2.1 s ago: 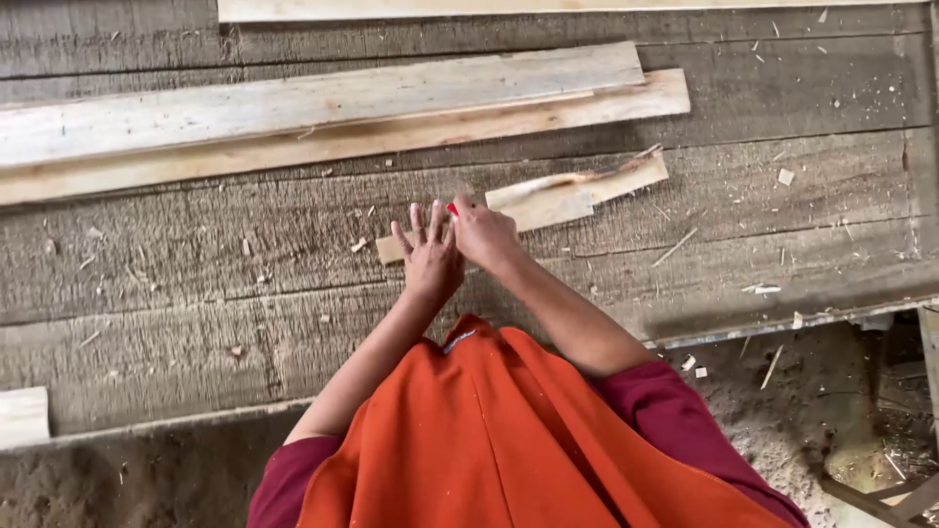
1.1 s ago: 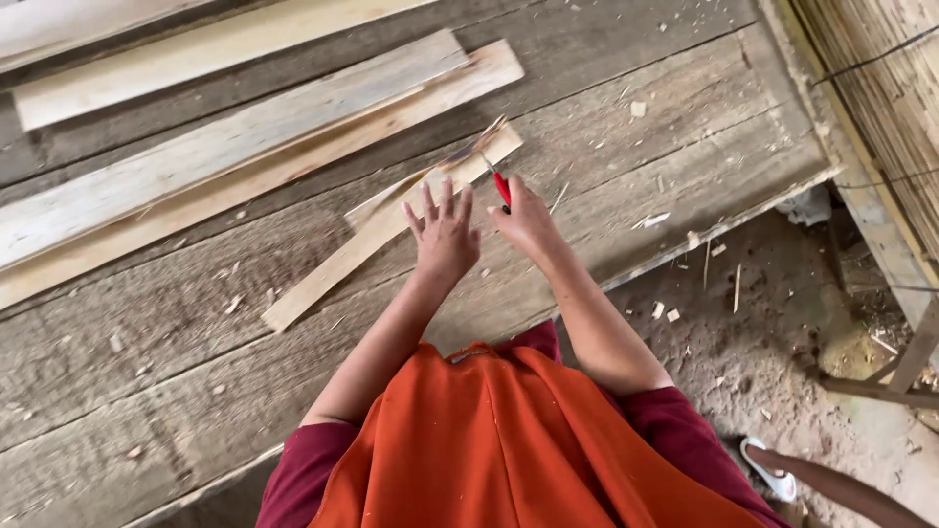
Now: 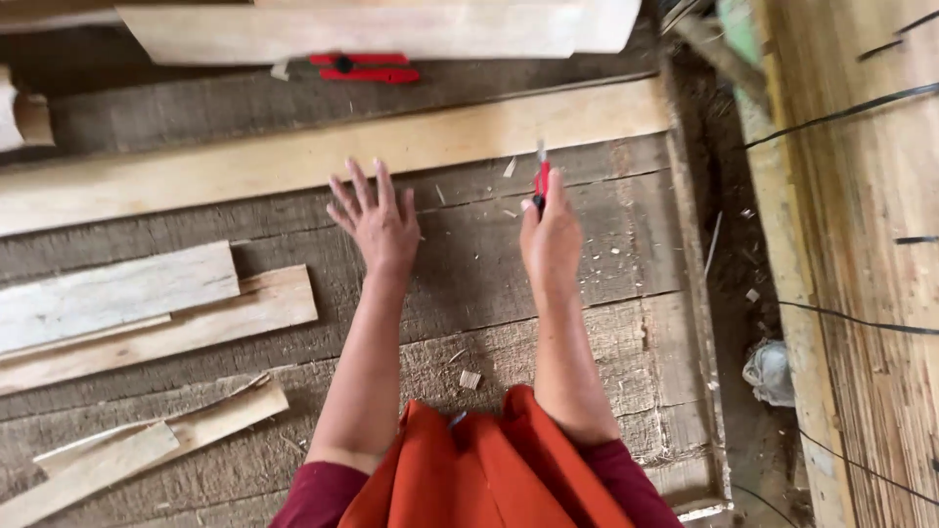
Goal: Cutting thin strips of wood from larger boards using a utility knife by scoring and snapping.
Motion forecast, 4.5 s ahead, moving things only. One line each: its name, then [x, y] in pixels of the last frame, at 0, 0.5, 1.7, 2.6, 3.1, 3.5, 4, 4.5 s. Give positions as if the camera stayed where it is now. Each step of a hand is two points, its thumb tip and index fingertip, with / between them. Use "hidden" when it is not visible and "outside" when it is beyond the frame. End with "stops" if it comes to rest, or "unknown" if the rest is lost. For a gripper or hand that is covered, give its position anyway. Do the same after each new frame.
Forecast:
red utility knife: [541, 183] [564, 132] [474, 171] [105, 304] [84, 183] [94, 145] [25, 189] [130, 270]
left hand: [409, 191]/[379, 160] [468, 136]/[439, 107] [406, 221]/[381, 187] [130, 332]/[89, 306] [47, 238]/outside [12, 214]/outside outside [107, 349]/[96, 336]
right hand: [527, 205]/[556, 171] [556, 154]/[573, 125] [469, 195]/[479, 153] [113, 335]/[109, 292] [93, 212]/[90, 169] [107, 179]/[97, 136] [26, 218]/[37, 205] [157, 297]/[128, 259]

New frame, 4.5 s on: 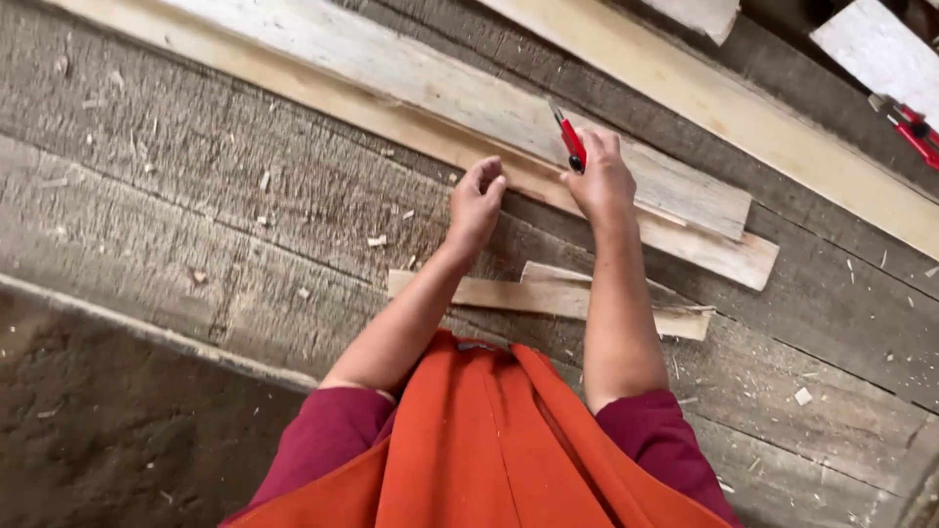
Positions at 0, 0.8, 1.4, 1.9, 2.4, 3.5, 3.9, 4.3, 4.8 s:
red utility knife: [572, 144] [489, 109] [478, 89] [495, 108] [506, 95] [468, 171] [480, 213] [494, 191] [516, 222]
short narrow wood strip: [516, 296] [516, 296] [516, 296] [516, 296] [516, 296] [516, 296] [571, 227] [575, 210] [495, 77]
long whitish wood strip with slit: [396, 70] [396, 70] [396, 70] [382, 36] [390, 35] [388, 107] [385, 105] [413, 102] [431, 100]
left hand: [504, 182]/[501, 161] [434, 116]/[435, 97] [439, 123]/[444, 109] [439, 99]/[453, 114] [424, 96]/[428, 96] [429, 132]/[433, 150] [415, 120]/[416, 135] [422, 110]/[424, 127] [420, 100]/[427, 120]
right hand: [563, 179]/[578, 135] [481, 130]/[496, 121] [462, 120]/[487, 60] [478, 124]/[487, 100] [494, 106]/[502, 78] [472, 182]/[480, 166] [500, 223]/[497, 205] [508, 196]/[503, 190] [530, 243]/[522, 244]

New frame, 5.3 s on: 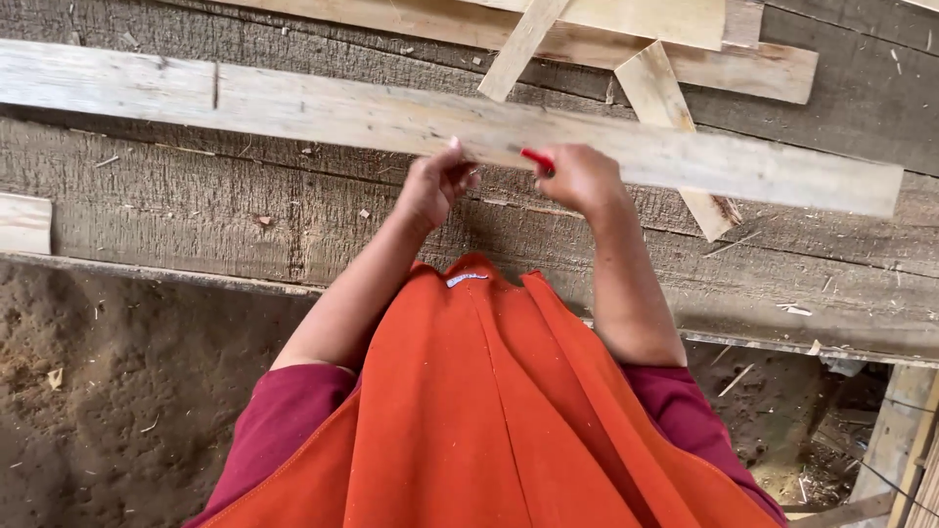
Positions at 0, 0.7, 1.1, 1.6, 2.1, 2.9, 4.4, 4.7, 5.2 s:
red utility knife: [538, 160] [526, 154] [526, 148] [521, 178] [540, 220] [555, 260] [548, 258] [570, 259] [576, 245]
long whitish wood strip with slit: [425, 123] [458, 180] [525, 220] [534, 222] [545, 225] [573, 259] [642, 270] [651, 269] [648, 256]
left hand: [453, 138]/[463, 155] [434, 164]/[430, 152] [496, 204]/[512, 194] [464, 199]/[470, 189] [475, 218]/[489, 193] [496, 249]/[505, 229] [488, 234]/[491, 228] [490, 236]/[493, 224] [490, 236]/[493, 219]
right hand: [541, 184]/[538, 179] [533, 182]/[534, 164] [517, 166]/[529, 147] [527, 193]/[526, 182] [549, 230]/[546, 223] [566, 271]/[559, 262] [557, 267]/[543, 255] [572, 275]/[565, 265] [581, 259]/[570, 247]

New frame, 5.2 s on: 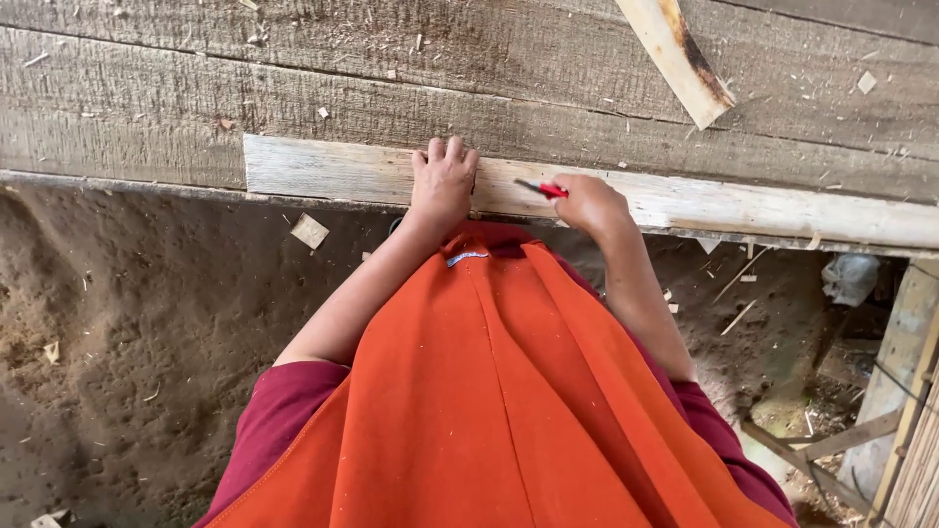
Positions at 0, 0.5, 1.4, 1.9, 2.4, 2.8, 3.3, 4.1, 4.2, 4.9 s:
red utility knife: [553, 191] [553, 173] [590, 157] [712, 201] [740, 219] [713, 210] [608, 218] [419, 155] [427, 151] [484, 10]
long whitish wood strip with slit: [631, 199] [653, 191] [666, 185] [694, 219] [733, 234] [719, 240] [614, 258] [494, 236] [490, 220] [540, 226]
left hand: [463, 186]/[465, 166] [457, 171]/[460, 155] [487, 168]/[493, 144] [625, 206]/[633, 186] [637, 203]/[631, 199] [637, 219]/[645, 214] [533, 226]/[541, 211] [352, 184]/[352, 163] [351, 179]/[350, 164] [341, 130]/[341, 116]
right hand: [558, 205]/[548, 194] [548, 190]/[561, 168] [586, 172]/[584, 159] [713, 214]/[714, 190] [745, 232]/[742, 217] [713, 225]/[708, 212] [599, 237]/[606, 215] [410, 179]/[417, 158] [417, 176]/[421, 158] [460, 7]/outside

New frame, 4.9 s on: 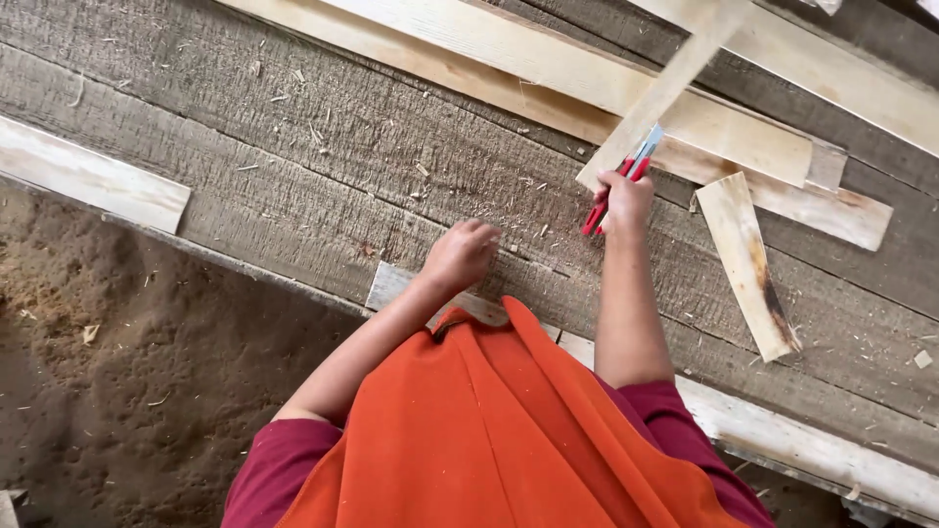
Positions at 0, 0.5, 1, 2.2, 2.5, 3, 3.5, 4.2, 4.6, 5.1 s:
red utility knife: [622, 180] [614, 153] [643, 134] [587, 190] [558, 191] [557, 191] [559, 195] [556, 172] [576, 117] [568, 89]
short narrow wood strip: [665, 91] [441, 239] stops
long pale yellow wood strip: [514, 51] [514, 51] [506, 60] [396, 125] [376, 118] [384, 117] [415, 140] [396, 126] [393, 84] [390, 32]
long pinkish wood strip: [826, 166] [826, 166] [826, 166] [826, 166] [826, 166] [826, 166] [826, 166] [826, 166] [826, 166] [495, 14]
left hand: [491, 245]/[495, 234] [502, 174]/[505, 163] [523, 156]/[527, 142] [457, 177]/[457, 175] [426, 161]/[418, 160] [443, 168]/[440, 165] [528, 209]/[530, 214] [494, 189]/[496, 192] [477, 150]/[480, 151] [473, 124]/[476, 125]
right hand: [604, 175]/[625, 167] [597, 162]/[613, 137] [637, 146]/[636, 115] [571, 201]/[576, 182] [544, 216]/[553, 163] [547, 210]/[558, 162] [544, 221]/[558, 173] [537, 201]/[547, 164] [573, 128]/[572, 109] [565, 96]/[558, 75]

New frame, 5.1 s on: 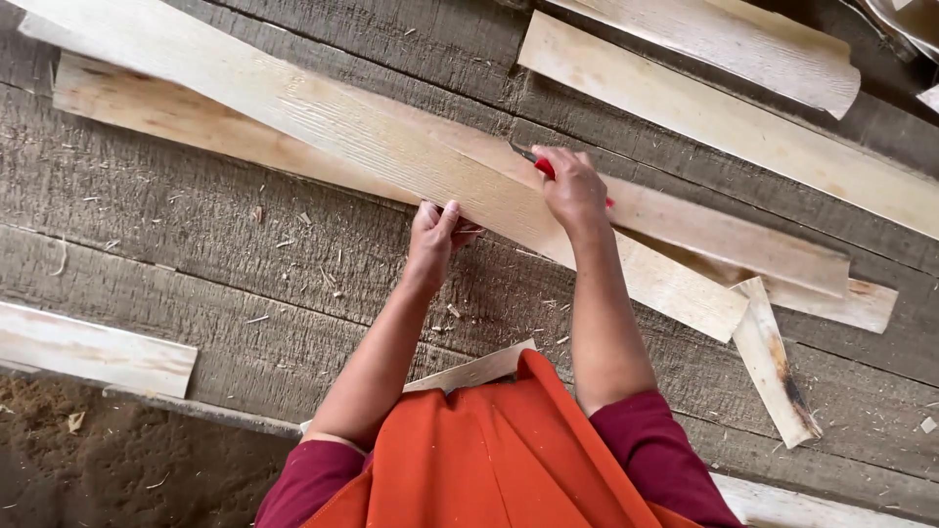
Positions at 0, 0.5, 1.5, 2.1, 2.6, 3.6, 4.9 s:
red utility knife: [546, 167] [602, 214] [630, 137] [675, 120] [689, 190] [630, 168] [566, 53]
long pale yellow wood strip: [352, 129] [338, 120] [326, 81] [326, 81] [326, 81] [282, 11] outside
long pinkish wood strip: [469, 139] [371, 177] [395, 179] stops
left hand: [447, 207]/[450, 205] [410, 177]/[410, 172] [546, 133]/[543, 87] [606, 100]/[610, 55] [580, 112]/[593, 68] [436, 113]/[393, 76] [437, 32]/outside
right hand: [542, 174]/[534, 154] [584, 224]/[592, 198] [627, 151]/[646, 105] [674, 134]/[689, 73] [682, 188]/[688, 170] [604, 150]/[624, 135] [531, 56]/[556, 18]

